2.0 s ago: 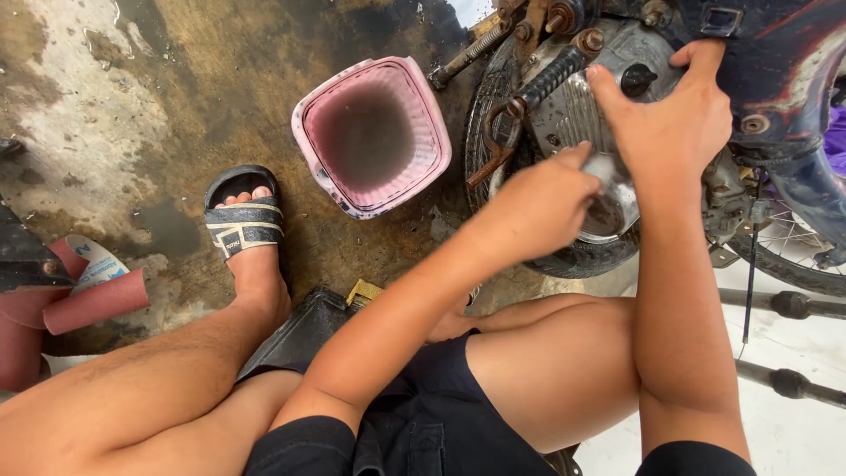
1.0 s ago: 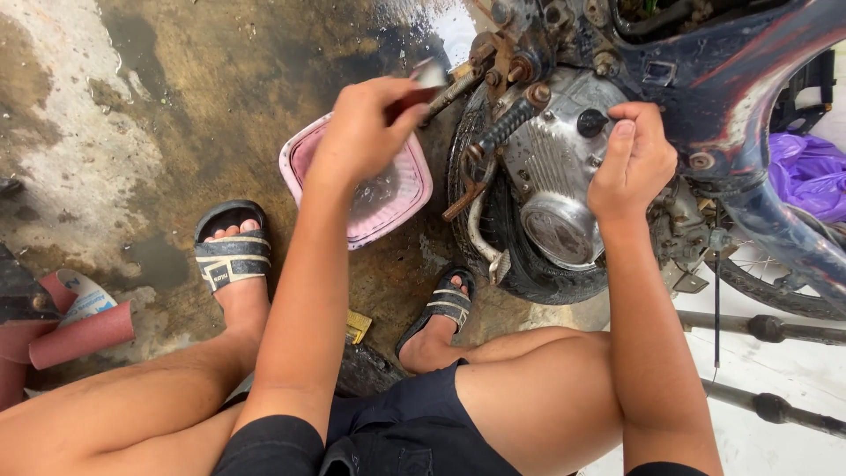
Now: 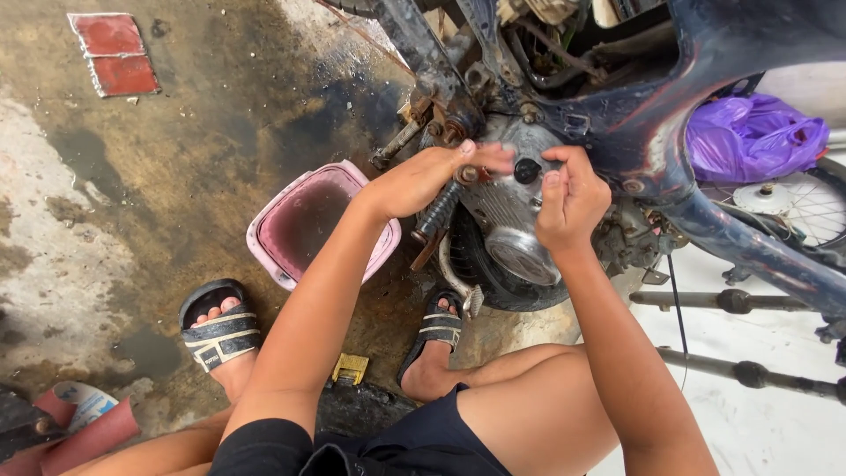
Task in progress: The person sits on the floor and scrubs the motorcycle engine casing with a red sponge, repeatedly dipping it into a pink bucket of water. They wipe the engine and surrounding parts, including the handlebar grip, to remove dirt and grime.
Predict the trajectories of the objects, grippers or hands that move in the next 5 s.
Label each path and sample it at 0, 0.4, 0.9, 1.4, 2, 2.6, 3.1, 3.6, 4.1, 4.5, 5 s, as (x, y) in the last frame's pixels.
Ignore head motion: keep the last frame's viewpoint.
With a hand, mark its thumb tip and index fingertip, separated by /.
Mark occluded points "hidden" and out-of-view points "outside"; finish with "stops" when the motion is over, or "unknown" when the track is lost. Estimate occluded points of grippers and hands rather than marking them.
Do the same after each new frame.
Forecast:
red and grey scrubbing pad: (489, 159) (475, 160) (463, 159) (469, 157) (458, 156) (478, 170) (493, 176) (488, 178) (490, 183) (484, 162) (488, 171)
left hand: (482, 170)/(510, 149) (435, 145)/(494, 155) (424, 136)/(487, 150) (473, 164)/(495, 168) (475, 215)/(472, 147) (502, 204)/(486, 156) (513, 188)/(503, 161) (505, 204)/(496, 161) (505, 232)/(497, 165) (477, 200)/(477, 143) (471, 180)/(490, 176)

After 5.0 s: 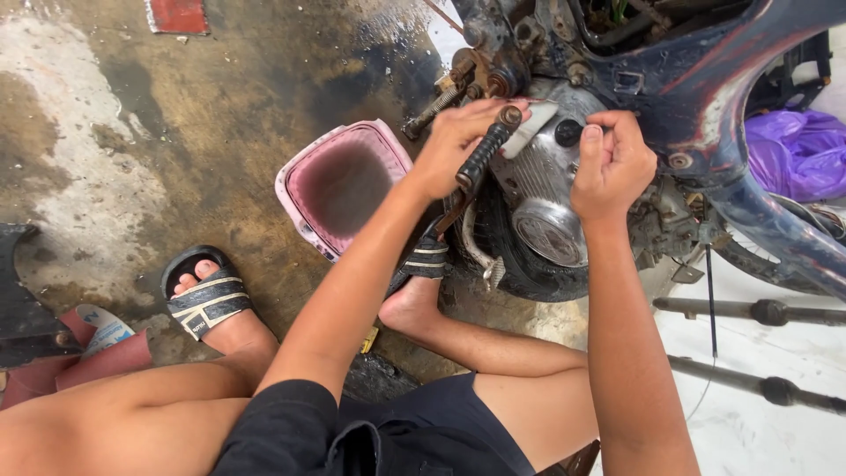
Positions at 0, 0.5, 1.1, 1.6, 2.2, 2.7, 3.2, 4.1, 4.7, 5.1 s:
red and grey scrubbing pad: (525, 127) (528, 118) (527, 119) (529, 111) (508, 116) (506, 111) (505, 112) (520, 127) (509, 118) (512, 121)
left hand: (507, 133)/(526, 135) (497, 120)/(528, 103) (494, 92)/(537, 104) (492, 82)/(498, 126) (487, 114)/(521, 120) (463, 106)/(502, 111) (463, 94)/(504, 107) (471, 106)/(488, 157) (475, 100)/(500, 108) (473, 97)/(500, 112)

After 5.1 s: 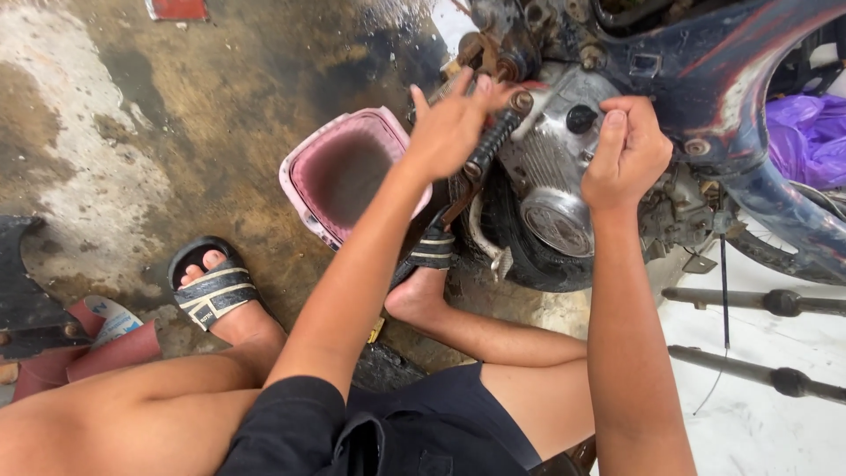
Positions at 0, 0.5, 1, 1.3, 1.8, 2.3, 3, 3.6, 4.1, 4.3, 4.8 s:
red and grey scrubbing pad: (524, 108) (520, 106) (502, 100) (491, 101) (380, 188) (407, 135) (454, 104) (480, 101) (487, 90) stops
left hand: (485, 83)/(511, 99) (473, 79)/(508, 92) (472, 76)/(513, 96) (481, 115)/(493, 94) (376, 197)/(375, 172) (416, 127)/(402, 134) (457, 102)/(482, 88) (487, 111)/(498, 91) (494, 102)/(480, 125) (508, 100)/(501, 109) (495, 99)/(463, 130)

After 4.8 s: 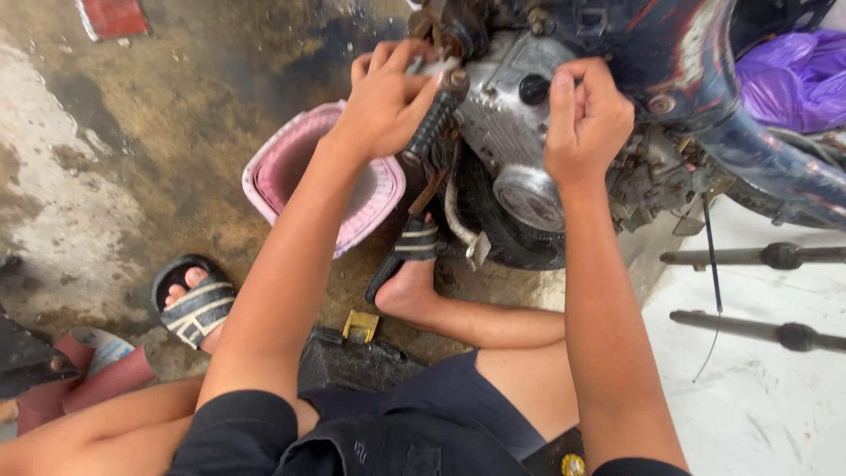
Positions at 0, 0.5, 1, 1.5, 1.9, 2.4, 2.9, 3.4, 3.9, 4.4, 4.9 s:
left hand: (439, 82)/(415, 119) (447, 96)/(445, 109) (427, 67)/(420, 106) (447, 59)/(429, 47) (447, 65)/(420, 50) (446, 71)/(419, 61) (448, 55)/(428, 45) (449, 64)/(417, 54) (448, 63)/(421, 61) (444, 63)/(429, 56) (440, 74)/(428, 60)
right hand: (567, 74)/(553, 86) (556, 73)/(549, 87) (563, 75)/(549, 87) (559, 78)/(550, 81) (556, 82)/(550, 81) (548, 85)/(551, 86) (548, 81)/(549, 82) (545, 121)/(551, 159) (355, 195)/(361, 214) (430, 198)/(427, 235) (580, 25)/(548, 37)

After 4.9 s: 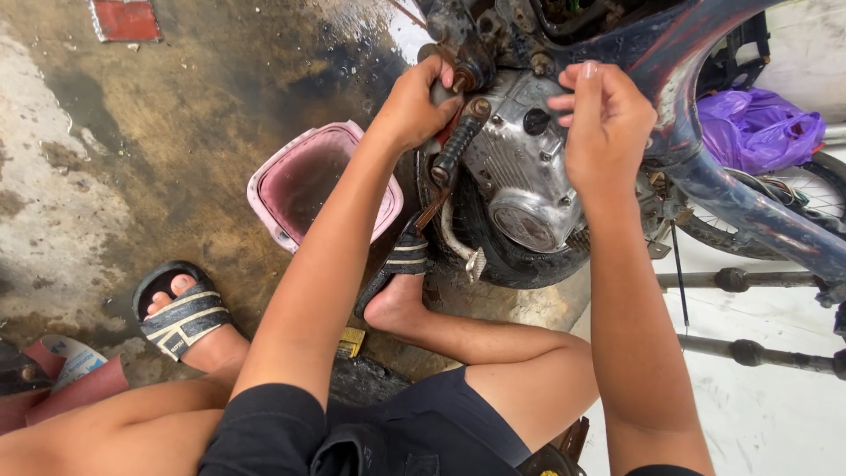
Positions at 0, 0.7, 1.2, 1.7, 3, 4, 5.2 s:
left hand: (452, 100)/(442, 87) (454, 100)/(429, 69) (463, 79)/(446, 87) (457, 96)/(441, 98) (458, 87)/(447, 80) (456, 77)/(441, 81) (461, 83)/(448, 88)
right hand: (592, 69)/(561, 76) (555, 108)/(528, 106) (549, 110)/(526, 106) (551, 113)/(525, 103) (547, 113)/(518, 104) (353, 229)/(357, 239) (561, 90)/(527, 96)

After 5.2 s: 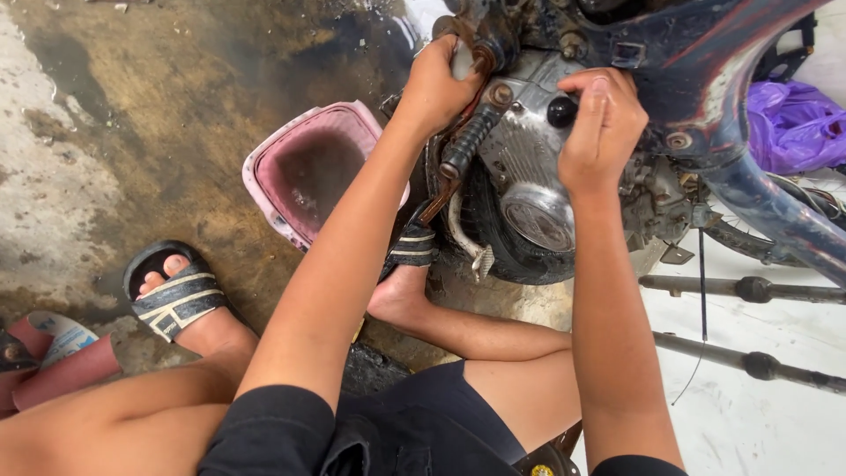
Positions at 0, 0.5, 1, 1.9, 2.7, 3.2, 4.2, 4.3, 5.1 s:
red and grey scrubbing pad: (463, 62) (454, 80) (458, 66) (458, 66) (426, 91) (429, 86) (445, 44) (443, 47) (439, 63)
left hand: (481, 65)/(466, 70) (471, 85)/(454, 84) (475, 76)/(447, 76) (470, 74)/(463, 49) (432, 60)/(424, 55) (437, 65)/(445, 47) (469, 69)/(432, 56) (471, 73)/(436, 39) (464, 83)/(433, 17)
right hand: (598, 83)/(556, 86) (596, 89)/(553, 89) (578, 94)/(551, 91) (584, 117)/(553, 93) (608, 100)/(564, 92) (615, 92)/(567, 93) (601, 100)/(565, 94) (605, 102)/(568, 90) (613, 119)/(566, 92)

